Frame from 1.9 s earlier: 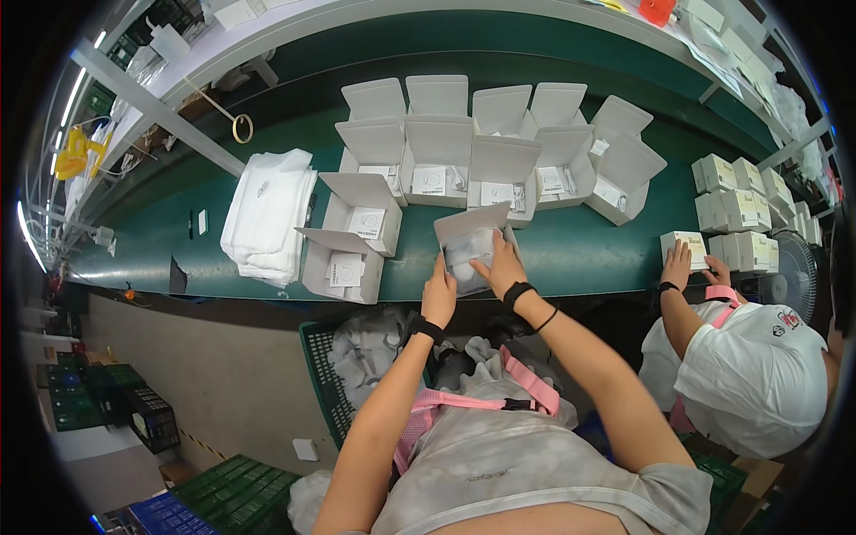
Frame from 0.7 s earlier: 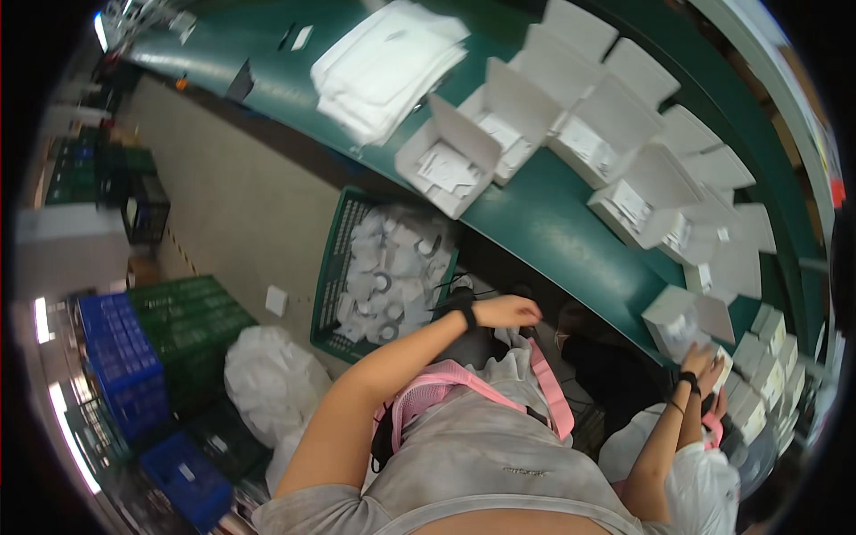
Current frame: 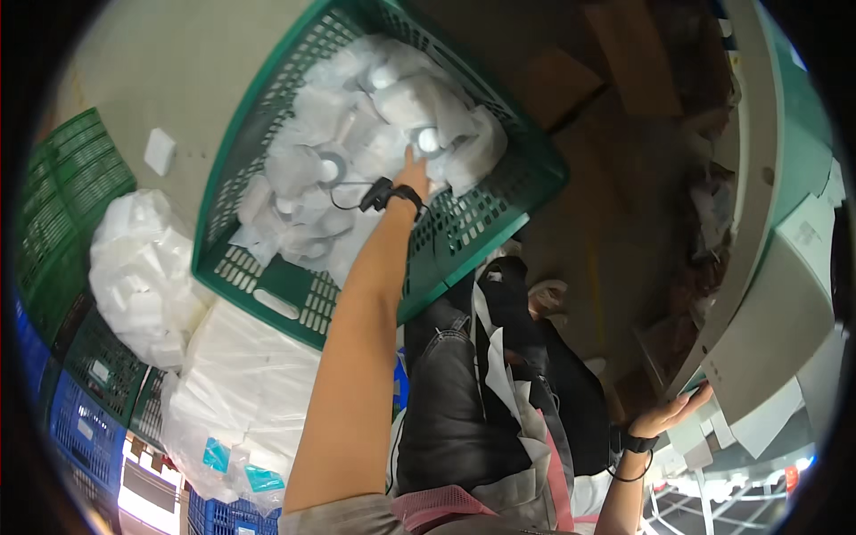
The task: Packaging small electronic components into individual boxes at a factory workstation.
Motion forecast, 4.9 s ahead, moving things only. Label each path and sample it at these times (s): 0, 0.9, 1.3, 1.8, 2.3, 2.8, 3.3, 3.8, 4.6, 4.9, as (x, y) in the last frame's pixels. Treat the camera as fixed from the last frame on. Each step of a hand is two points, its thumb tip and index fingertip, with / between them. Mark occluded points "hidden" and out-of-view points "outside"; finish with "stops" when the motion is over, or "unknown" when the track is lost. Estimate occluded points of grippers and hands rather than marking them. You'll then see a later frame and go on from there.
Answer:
white cardboard box: (758, 381) (758, 381) (758, 381) (758, 381) (758, 381) (750, 368) (739, 350) (723, 373) (666, 423) (670, 423)
white device in plastic bag: (417, 134) hidden outside (714, 508) (695, 519) (756, 429) (731, 358) (719, 384) hidden hidden
right hand: (690, 397)/(710, 381) outside outside/(710, 528) (691, 505)/(702, 472) (673, 528)/(710, 483) (734, 430)/(751, 436) (732, 366)/(736, 353) (698, 385)/(716, 369) (647, 434)/(644, 430) (652, 452)/(664, 455)

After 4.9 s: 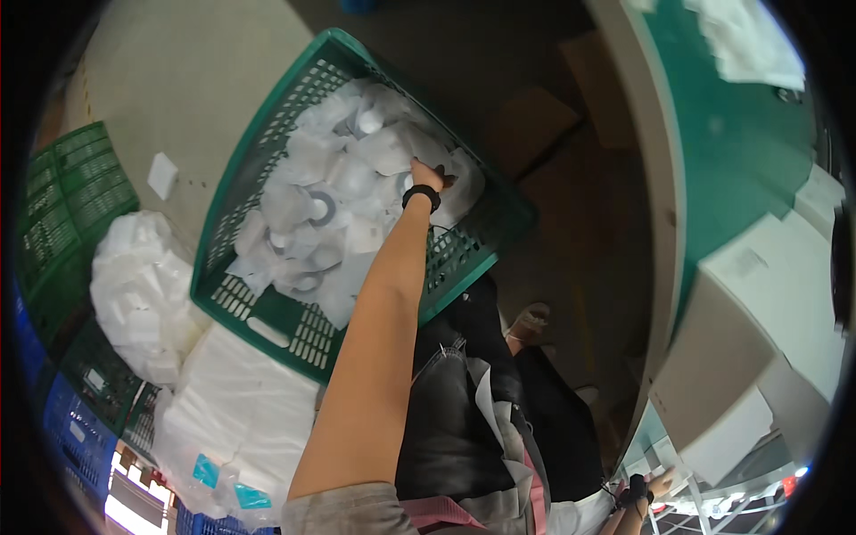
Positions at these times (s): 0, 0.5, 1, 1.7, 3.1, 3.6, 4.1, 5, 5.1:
white cardboard box: (653, 445) (662, 446) (670, 447) stops
white cardboard box: (732, 422) (732, 422) (732, 422) (732, 422) (732, 422) (713, 392) (709, 406) (717, 415) (717, 415)
white device in plastic bag: (421, 154) (394, 205) outside outside (689, 487) (732, 439) (700, 397) (716, 431) (716, 431)
left hand: (424, 154)/(423, 160) (380, 233)/(382, 219) outside outside (733, 424)/(736, 391) (712, 387)/(718, 362) (698, 393)/(709, 364) (399, 454)/(366, 409) (288, 402)/(276, 383)
right hand: (638, 472)/(651, 474) (556, 478)/(553, 467) outside/(603, 509) outside (685, 498)/(691, 484) (715, 450)/(733, 453) (701, 404)/(719, 398) (691, 461)/(705, 452) (674, 464)/(691, 454)

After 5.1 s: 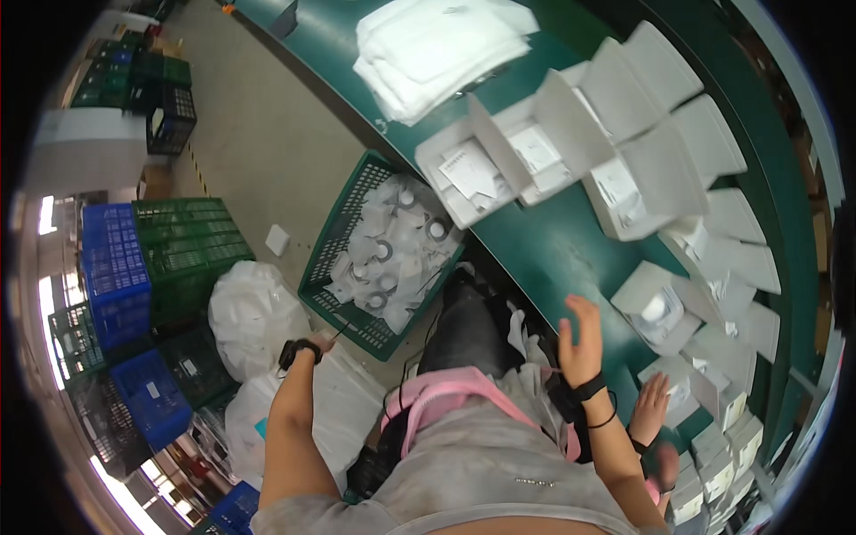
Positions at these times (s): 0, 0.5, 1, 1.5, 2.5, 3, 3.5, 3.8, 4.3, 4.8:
white cardboard box: (658, 308) (658, 308) (658, 308) (658, 308) (658, 308) (658, 308) (658, 308) (658, 308) (634, 288) (634, 284)
white device in plastic bag: hidden hidden (405, 261) (364, 247) (640, 392) (666, 374) (660, 372) (694, 392) (714, 358) (704, 339)
left hand: (335, 336)/(332, 332) (406, 252)/(401, 247) (415, 266)/(418, 267) (385, 288)/(388, 286) (667, 415)/(696, 276) (626, 365)/(637, 358) (635, 381)/(649, 343) (637, 319)/(655, 284) (626, 269)/(630, 240) (621, 263)/(625, 238)
right hand: (574, 321)/(579, 301) (531, 285)/(563, 262) (545, 294)/(572, 268) (520, 281)/(541, 252) (595, 439)/(603, 389) (692, 383)/(678, 345) (661, 391)/(675, 358) (687, 399)/(702, 406) (704, 347)/(716, 366) (697, 347)/(708, 361)

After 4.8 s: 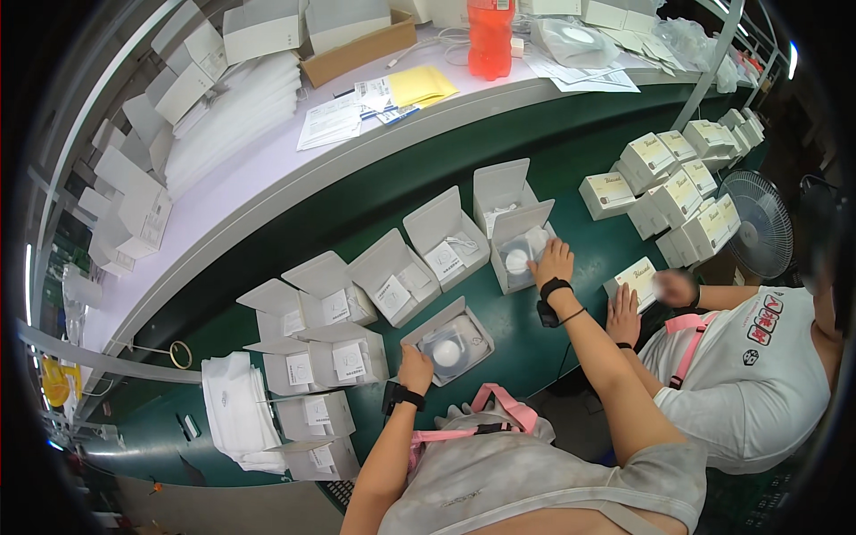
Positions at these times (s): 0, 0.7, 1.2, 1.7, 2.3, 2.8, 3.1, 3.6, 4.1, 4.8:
white cardboard box: (448, 341) (454, 342) (465, 347) (519, 329) (534, 320) (548, 311) stops
white cardboard box: (524, 247) (531, 243) (596, 231) (624, 258) stops
white cardboard box: (503, 193) (503, 193) (503, 193) (553, 177) (482, 302) (430, 334) stops
white device in plastic bag: hidden hidden hidden hidden hidden hidden hidden (430, 520) (377, 534) outside
left hand: (423, 355)/(407, 344) (424, 355)/(406, 342) (449, 366)/(433, 343) (494, 347)/(475, 321) (441, 404)/(452, 398) outside outside (464, 481)/(460, 487) (436, 532)/(438, 533) (410, 503)/(406, 486)
right hand: (533, 261)/(551, 243) (502, 274)/(507, 261) (576, 235)/(582, 221) (583, 204)/(587, 218) (547, 292)/(555, 312) (492, 335)/(498, 333) (431, 421)/(421, 400) (416, 423)/(413, 392) (430, 492)/(400, 485) (431, 478)/(417, 464)

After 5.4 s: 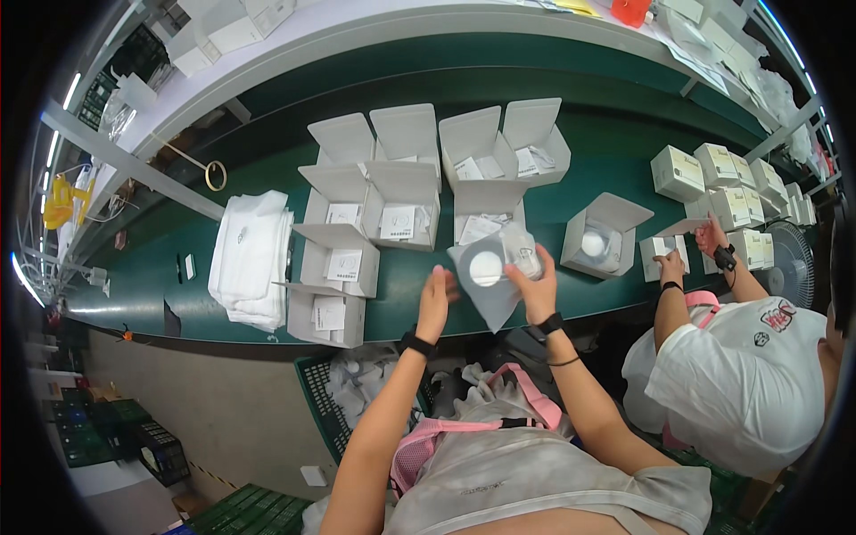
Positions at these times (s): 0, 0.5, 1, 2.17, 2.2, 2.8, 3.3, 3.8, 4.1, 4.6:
white cardboard box: (602, 237) (602, 237) (602, 237) (602, 237) (591, 232) (621, 225) stops
white cardboard box: (488, 211) (480, 221) (481, 237) (481, 248) (474, 244) (578, 227) (571, 224) stops
white device in plastic bag: (492, 270) (491, 225) (483, 244) (572, 231) stops
left hand: (449, 273)/(452, 273) (470, 259)/(463, 256) (469, 274)/(464, 278) (462, 270)/(439, 250) (462, 269)/(441, 247) (558, 247)/(552, 238) (343, 413)/(358, 412) (400, 494)/(408, 494) (393, 477)/(399, 480) (383, 464)/(385, 473)
right hand: (507, 269)/(526, 249) (495, 233)/(521, 212) (499, 245)/(516, 221) (541, 266)/(549, 249) (558, 262)/(575, 246) (656, 197)/(660, 182) outside outside outside outside

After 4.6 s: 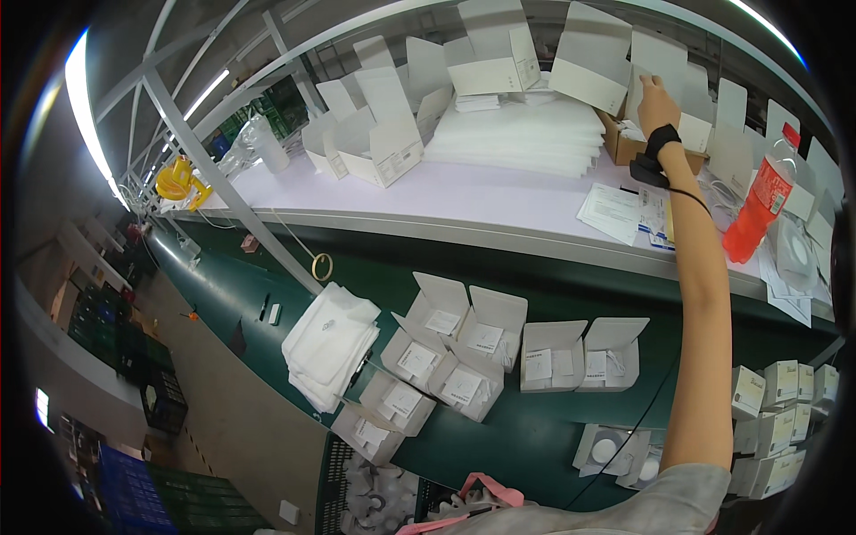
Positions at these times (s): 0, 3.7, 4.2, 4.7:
white cardboard box: (658, 78) (501, 451) stops
white cardboard box: (591, 60) (592, 213) (575, 468) (567, 466)
right hand: (649, 96)/(643, 79) (659, 238)/(653, 196) (594, 492)/(589, 486) (573, 490)/(566, 484)

